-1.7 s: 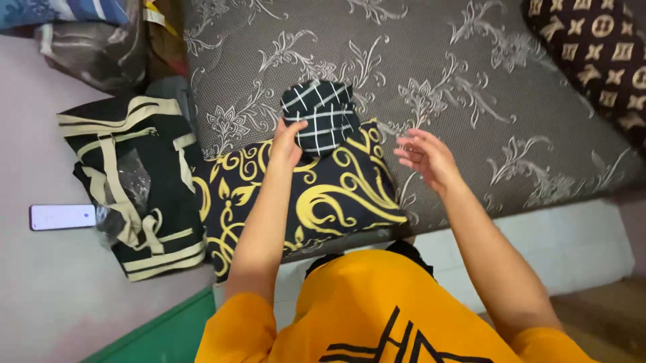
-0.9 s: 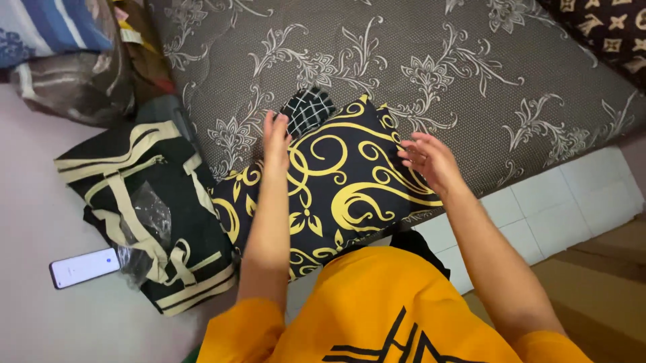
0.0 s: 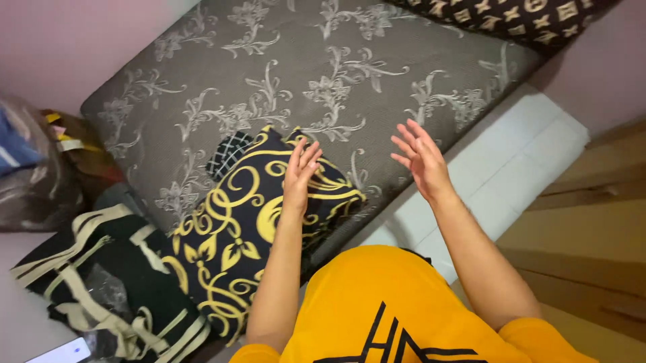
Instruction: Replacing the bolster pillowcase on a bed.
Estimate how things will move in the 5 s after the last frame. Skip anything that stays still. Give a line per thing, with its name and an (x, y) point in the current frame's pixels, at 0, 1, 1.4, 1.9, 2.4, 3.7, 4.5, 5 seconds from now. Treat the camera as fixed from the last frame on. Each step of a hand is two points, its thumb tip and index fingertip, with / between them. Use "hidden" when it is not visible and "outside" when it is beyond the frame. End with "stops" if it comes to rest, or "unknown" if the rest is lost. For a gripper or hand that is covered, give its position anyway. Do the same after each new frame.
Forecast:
brown monogram-patterned bolster: (500, 14) (500, 14) (500, 14) (500, 14) outside (399, 96) (369, 88) (382, 83)
left hand: (315, 164)/(305, 140) (583, 58)/(558, 31) outside outside outside (502, 36)/(503, 12) (477, 42)/(469, 33) outside
right hand: (420, 140)/(410, 123) outside outside outside outside outside (602, 6)/(591, 13) outside

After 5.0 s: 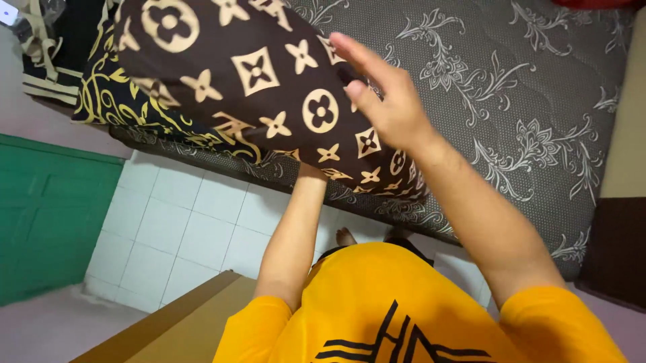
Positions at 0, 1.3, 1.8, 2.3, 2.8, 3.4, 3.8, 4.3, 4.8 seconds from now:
brown monogram-patterned bolster: (298, 101) (355, 108) (374, 156) (370, 155) (369, 152) (372, 145) (371, 148) (380, 152) (381, 146)
left hand: (308, 116)/(322, 104) (302, 118)/(317, 112) (333, 143)/(325, 106) (336, 156)/(337, 130) (333, 151)/(338, 119) (306, 134)/(298, 96) (378, 201)/(395, 174) (368, 189)/(378, 165) (353, 153)/(348, 120)
right hand: (352, 83)/(341, 43) (381, 120)/(380, 106) (380, 140)/(374, 128) (380, 145)/(373, 134) (378, 147)/(373, 135) (381, 145)/(378, 130) (385, 140)/(382, 123) (384, 139)/(379, 122) (391, 133)/(387, 118)

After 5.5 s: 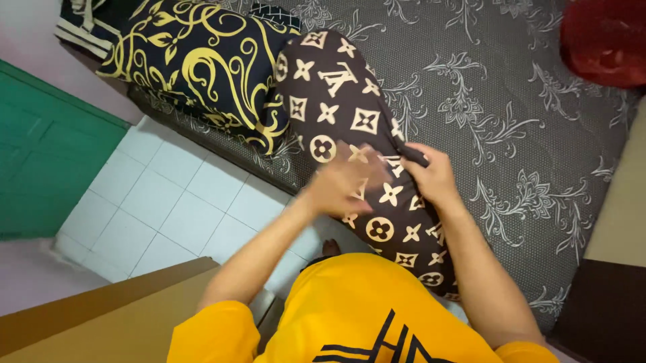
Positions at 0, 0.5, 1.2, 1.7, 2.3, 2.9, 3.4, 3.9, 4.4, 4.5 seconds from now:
brown monogram-patterned bolster: (376, 163) (385, 179) (378, 174) (381, 177) (386, 148) (374, 136) (330, 117) (334, 121) stops
left hand: (369, 199)/(388, 173) (381, 213)/(400, 189) (348, 176)/(356, 148) (366, 194)/(379, 165) (383, 192)/(387, 167) (354, 153)/(363, 150) (308, 143)/(322, 128) (315, 147)/(328, 131) stops
right hand: (404, 160)/(404, 145) (404, 165)/(403, 151) (398, 169)/(395, 155) (404, 161)/(401, 148) (423, 134)/(425, 117) (402, 138)/(409, 113) (446, 186)/(445, 184) (395, 147)/(404, 116) (362, 146)/(368, 110) (349, 164)/(355, 126)

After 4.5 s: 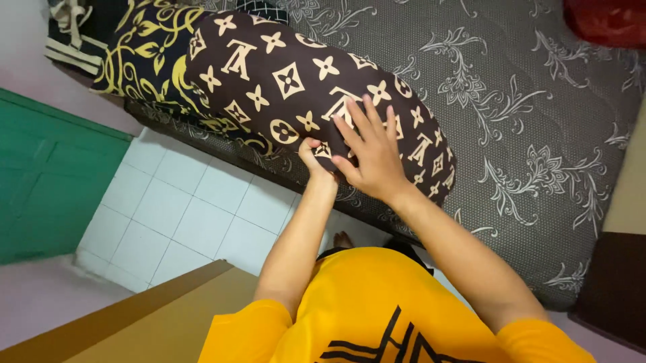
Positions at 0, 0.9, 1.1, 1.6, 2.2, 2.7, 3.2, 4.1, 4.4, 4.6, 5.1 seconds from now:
brown monogram-patterned bolster: (331, 107) (324, 113) (333, 115) (376, 114) (408, 114) (409, 116) (394, 115) (361, 95) (348, 107) (346, 121) (364, 116)
left hand: (314, 139)/(328, 122) (312, 147)/(322, 129) (319, 146)/(330, 131) (359, 146)/(369, 126) (392, 150)/(404, 131) (393, 153)/(404, 138) (373, 143)/(385, 130) (328, 87)/(302, 46) (292, 37)/outside (308, 52)/(292, 2) (347, 107)/(348, 72)
right hand: (346, 151)/(346, 112) (411, 143)/(415, 117) (456, 164)/(448, 159) (424, 151)/(415, 116) (495, 119)/(492, 84) (501, 182)/(497, 185) (448, 133)/(448, 96) (376, 103)/(379, 81) (376, 115)/(372, 92) (374, 122)/(371, 98) (390, 120)/(387, 99)

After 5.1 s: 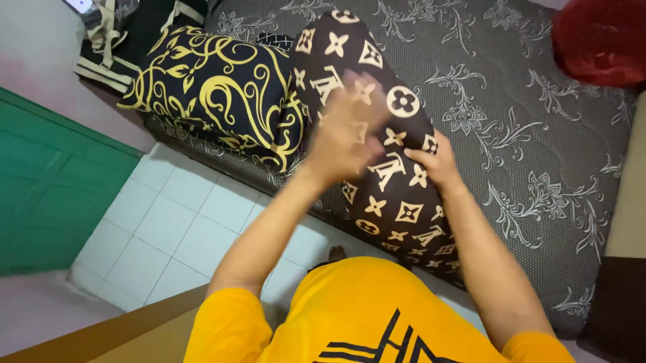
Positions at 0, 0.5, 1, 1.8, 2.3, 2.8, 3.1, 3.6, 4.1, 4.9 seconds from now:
brown monogram-patterned bolster: (384, 151) (403, 137) (406, 143) (423, 154) (428, 136) (412, 145) (403, 156) (422, 163) (397, 139) (382, 123)
left hand: (375, 141)/(379, 110) (407, 174)/(422, 144) (406, 152)/(404, 112) (368, 133)/(358, 103) (355, 112)/(334, 88) (363, 113)/(348, 94) (411, 143)/(412, 109) (372, 133)/(343, 122) (355, 129)/(375, 128) (348, 119)/(373, 113)
right hand: (409, 156)/(405, 136) (425, 139)/(428, 120) (433, 144)/(427, 123) (444, 156)/(437, 134) (449, 147)/(446, 125) (437, 156)/(434, 135) (435, 160)/(432, 139) (432, 163)/(439, 137) (426, 159)/(431, 133) (425, 224)/(425, 227)

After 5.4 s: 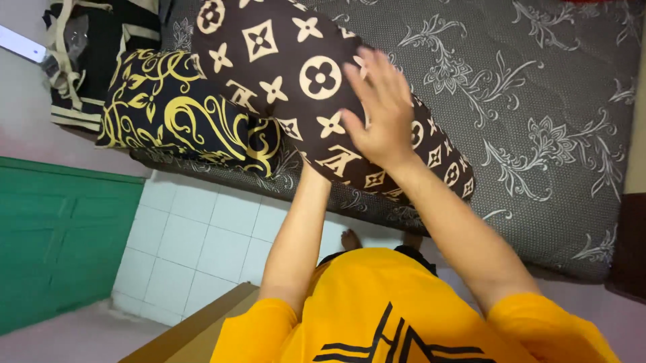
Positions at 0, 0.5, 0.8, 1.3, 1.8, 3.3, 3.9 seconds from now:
brown monogram-patterned bolster: (338, 111) (328, 106) (336, 121) (381, 149) (386, 170) (410, 163) (420, 161)
left hand: (324, 104)/(325, 79) (293, 107)/(294, 93) (281, 125)/(282, 114) (362, 150)/(361, 121) (341, 141)/(336, 108) (350, 155)/(345, 120) (286, 126)/(282, 124)
right hand: (346, 107)/(353, 61) (417, 136)/(418, 116) (359, 118)/(366, 84) (367, 128)/(363, 107) (369, 154)/(363, 138) (387, 151)/(382, 135) (390, 142)/(387, 123)

